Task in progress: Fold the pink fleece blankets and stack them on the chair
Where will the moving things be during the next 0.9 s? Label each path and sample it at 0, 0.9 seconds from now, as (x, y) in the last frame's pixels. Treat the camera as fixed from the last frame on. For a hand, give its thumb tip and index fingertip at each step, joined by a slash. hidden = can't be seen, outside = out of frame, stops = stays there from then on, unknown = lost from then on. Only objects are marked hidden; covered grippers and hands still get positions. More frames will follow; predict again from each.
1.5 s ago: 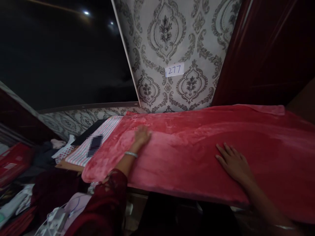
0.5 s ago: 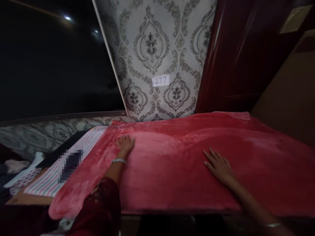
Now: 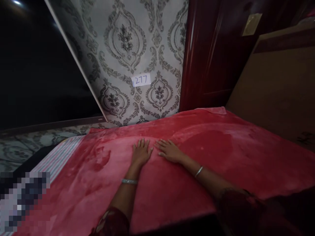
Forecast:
left hand: (151, 148)/(148, 141) (172, 155)/(173, 144)
right hand: (159, 152)/(155, 144) (192, 134)/(194, 130)

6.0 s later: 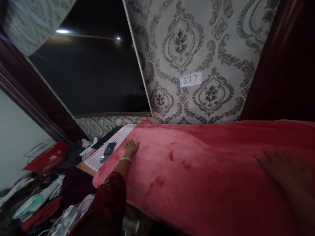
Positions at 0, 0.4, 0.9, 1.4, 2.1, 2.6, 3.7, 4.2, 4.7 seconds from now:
pink fleece blanket: (212, 167) (221, 174) (218, 170) (212, 174) (214, 171) (213, 169) (211, 167) (210, 163) (214, 161)
left hand: (139, 140)/(133, 140) (212, 154)/(210, 144) (171, 131)/(169, 128) (191, 138)/(185, 129) (208, 153)/(201, 142) (208, 153)/(202, 142) (209, 151)/(202, 141) (211, 149)/(206, 139) (215, 154)/(215, 147)

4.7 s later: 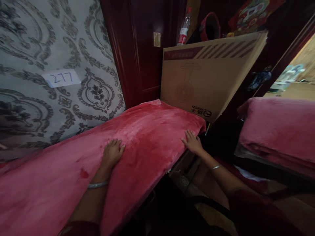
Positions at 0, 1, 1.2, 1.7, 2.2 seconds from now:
pink fleece blanket: (125, 151) (123, 169) (123, 166) (121, 167) (120, 165)
left hand: (123, 145)/(122, 140) (120, 162)/(118, 152) (121, 162)/(118, 152) (112, 162)/(107, 155) (112, 163)/(107, 156)
right hand: (181, 139)/(184, 132) (154, 150)/(154, 142) (174, 141)/(176, 134) (172, 140)/(174, 134) (136, 146)/(134, 138)

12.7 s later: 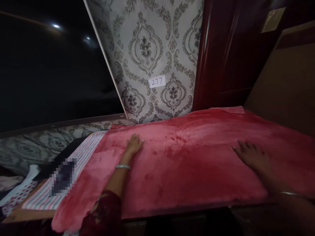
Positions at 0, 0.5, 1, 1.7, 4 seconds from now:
pink fleece blanket: (177, 157) (178, 157) (176, 160) (176, 161) (182, 152)
left hand: (142, 140)/(138, 135) (160, 141)/(157, 136) (163, 143)/(161, 137) (163, 143)/(161, 137) unknown
right hand: (235, 145)/(239, 141) (236, 145)/(239, 140) (168, 143)/(166, 136) (176, 139)/(173, 134) (240, 132)/(238, 126)

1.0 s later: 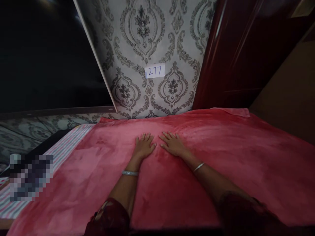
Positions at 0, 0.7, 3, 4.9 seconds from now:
pink fleece blanket: (167, 164) (167, 164) (175, 154) (180, 158)
right hand: (160, 144)/(159, 136) (170, 140)/(168, 133) (242, 139)/(240, 131) unknown

